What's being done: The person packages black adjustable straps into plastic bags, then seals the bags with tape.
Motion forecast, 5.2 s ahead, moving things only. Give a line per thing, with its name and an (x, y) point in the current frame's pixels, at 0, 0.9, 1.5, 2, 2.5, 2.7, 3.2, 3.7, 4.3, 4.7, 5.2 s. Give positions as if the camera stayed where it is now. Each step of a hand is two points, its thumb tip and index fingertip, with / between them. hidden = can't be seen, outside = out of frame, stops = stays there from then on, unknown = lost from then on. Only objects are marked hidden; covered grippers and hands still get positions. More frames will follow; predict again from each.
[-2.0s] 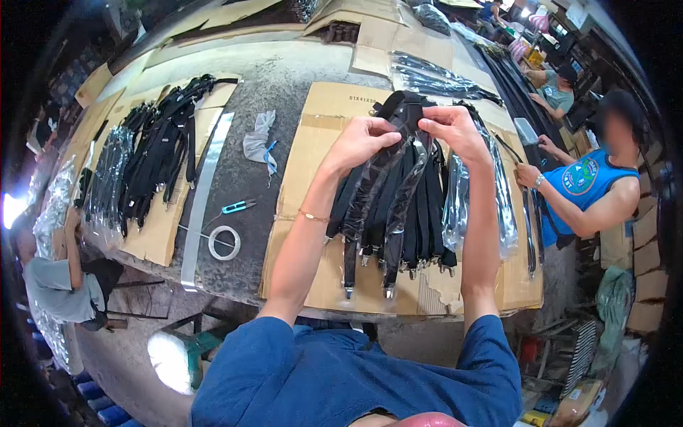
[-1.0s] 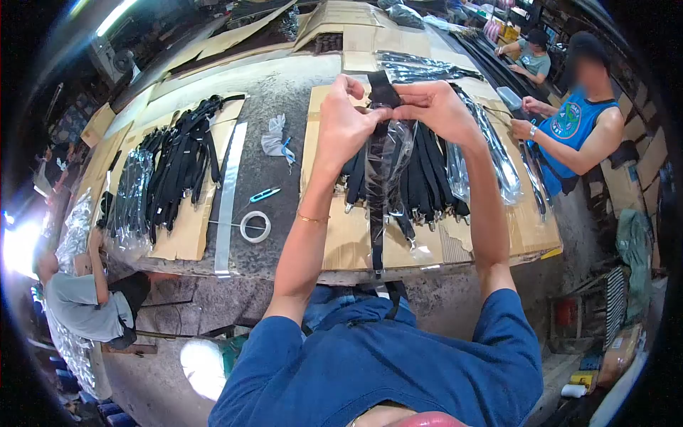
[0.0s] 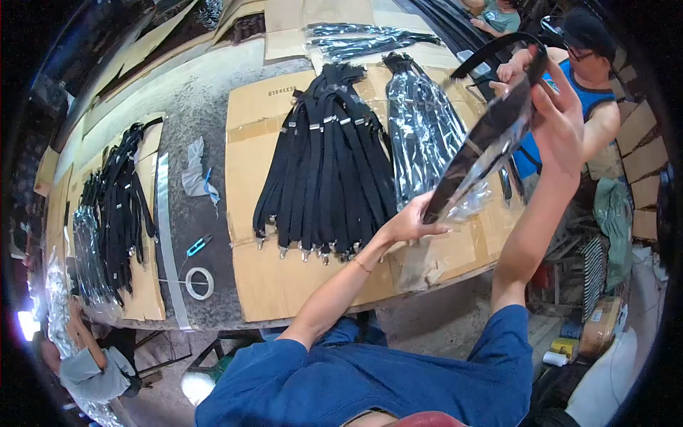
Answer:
black suspenders in clear sleeves: (486, 139) (435, 91) (422, 117) hidden hidden hidden hidden hidden hidden hidden hidden
long clear plastic sleeve: hidden hidden hidden hidden (166, 267) (168, 275) (171, 289) (144, 422) (226, 316) (235, 322) (304, 338)
left hand: (448, 233)/(452, 199) (450, 157)/(460, 154) (454, 265)/(450, 278) (209, 262)/(215, 264) (198, 338)/(201, 337) (198, 339)/(199, 340) (180, 352)/(184, 348) unknown
right hand: (536, 86)/(530, 52) (429, 44)/(427, 37) (408, 60)/(412, 49) (331, 198)/(332, 191) (273, 277)/(269, 264) (270, 290)/(267, 278) (269, 294)/(265, 284) (268, 298)/(265, 285) (267, 344)/(262, 327) (266, 340)/(267, 336) (280, 336)/(283, 331)

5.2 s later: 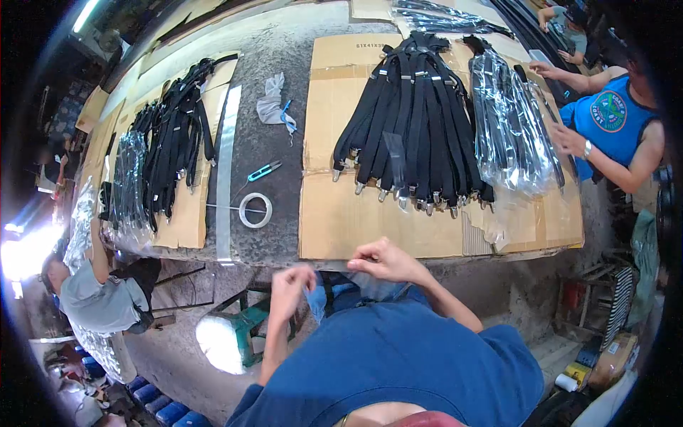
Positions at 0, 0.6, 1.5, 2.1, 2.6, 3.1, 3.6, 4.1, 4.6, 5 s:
black suspenders with metal clips: hidden hidden hidden hidden hidden hidden hidden (359, 107) (356, 110) (341, 108)
long clear plastic sleeve: (379, 272) (381, 267) (387, 268) (377, 258) (349, 260) (331, 252) (331, 253) (334, 253) (332, 246) (327, 260)
left hand: (311, 276)/(315, 280) (329, 335)/(325, 327) (356, 342)/(348, 326) (360, 234)/(361, 233) (317, 226)/(324, 225) (315, 232)/(317, 233) (305, 224)/(311, 226) (320, 227)/(325, 228) (307, 227)/(310, 227) (307, 242)/(311, 243)
right hand: (352, 266)/(354, 264) (373, 248)/(374, 253) (381, 251)/(380, 255) (369, 245)/(367, 248) (342, 244)/(344, 250) (334, 242)/(339, 248) (335, 244)/(339, 246) (333, 244)/(339, 248) (330, 172)/(342, 165) (323, 175)/(320, 168)

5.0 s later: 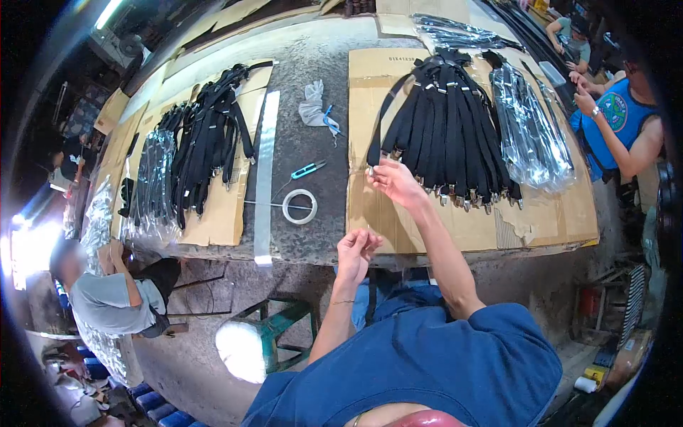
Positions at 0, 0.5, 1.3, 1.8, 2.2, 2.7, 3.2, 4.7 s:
black suspenders with metal clips: (397, 107) (403, 129) (404, 147) (399, 146) (392, 147) (397, 137) (402, 136) (394, 154)
long clear plastic sleeve: (379, 251) (382, 242) (388, 243) (386, 238) (391, 230) (392, 219) stops
left hand: (363, 231)/(366, 232) (370, 222)/(372, 222) (392, 219)/(389, 215) (384, 210)/(385, 208) (386, 204)/(382, 198) (388, 196)/(382, 195) (392, 184)/(384, 190) (400, 173)/(404, 176)
right hand: (376, 169)/(372, 163) (383, 194)/(378, 177) (397, 208)/(394, 191) (392, 209)/(386, 194) (390, 204)/(393, 197) (389, 175)/(383, 181) (400, 168)/(393, 171) (396, 157)/(384, 158)

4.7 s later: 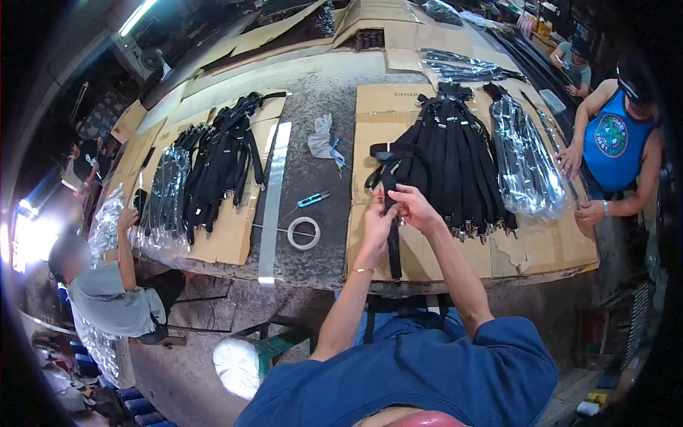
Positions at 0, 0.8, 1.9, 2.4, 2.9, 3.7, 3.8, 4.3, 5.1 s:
black suspenders with metal clips: (391, 187) (388, 174) (399, 193) (403, 198) (418, 195) (435, 161) (432, 160) (409, 166) (401, 187)
long clear plastic sleeve: (393, 246) (391, 247) (393, 250) (400, 252) (400, 251) (390, 206) (389, 201) (384, 182) (384, 182)
long clear plastic sleeve: hidden hidden hidden hidden hidden hidden hidden (268, 202) (267, 226)
left hand: (397, 205)/(401, 207) (392, 194)/(398, 194) (399, 179)/(404, 180) (406, 182)/(408, 185) (428, 183)/(429, 177) (424, 111)/(423, 107) (428, 114)/(422, 106) (258, 272)/(250, 277) (261, 297)/(260, 299)
right hand: (393, 190)/(382, 191) (385, 152)/(373, 147) (408, 155)/(377, 153) (412, 160)/(386, 157) (437, 190)/(448, 153) (426, 254)/(424, 254) (421, 252)/(421, 255) (413, 240)/(416, 244) (416, 242)/(417, 246)

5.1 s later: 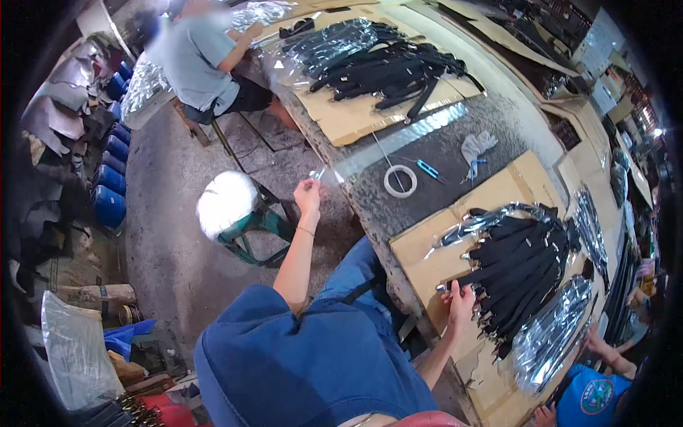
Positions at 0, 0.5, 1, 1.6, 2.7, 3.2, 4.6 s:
black suspenders with metal clips: (493, 240) (498, 241) (501, 241) (501, 237) (513, 239) stops
long clear plastic sleeve: (384, 146) (383, 147) (285, 165) (387, 256) (430, 299) (431, 305) (428, 290)
left hand: (318, 180)/(315, 180) (308, 168)/(313, 173) (122, 142)/(130, 146) (426, 279)/(423, 278) (442, 284)/(436, 282) (445, 284)/(442, 282) (442, 276)/(439, 274)
right hand: (456, 282)/(453, 285) (457, 282)/(454, 285) (456, 283)/(453, 286) (458, 284)/(455, 288) (436, 293)/(434, 291) (433, 291)/(431, 289) (440, 280)/(438, 277)

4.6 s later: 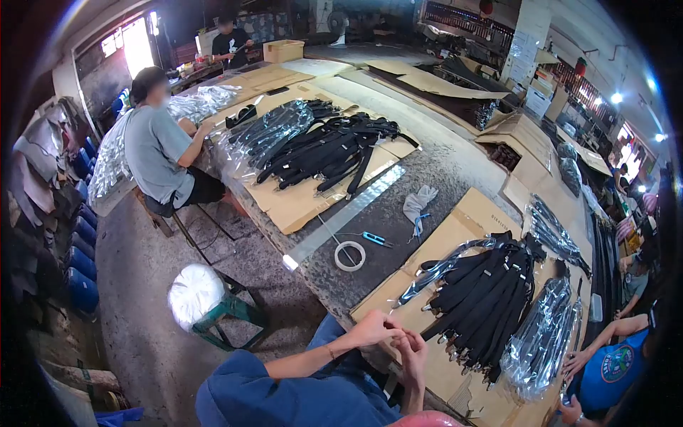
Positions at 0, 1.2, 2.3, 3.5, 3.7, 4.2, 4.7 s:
long clear plastic sleeve: (393, 347) (407, 361) (407, 357) (407, 350) (408, 349) (410, 357) (406, 360)
left hand: (401, 332)/(399, 330) (402, 355)/(403, 353) (407, 348)/(405, 348) (408, 346)/(406, 348) (406, 344)/(405, 343) (412, 340)/(412, 341) (409, 346)/(406, 344)
right hand: (402, 336)/(400, 333) (414, 343)/(422, 338) (430, 343)/(426, 338) (431, 341)/(436, 335) (424, 343)/(429, 336) (415, 348)/(419, 342) (424, 338)/(431, 343)

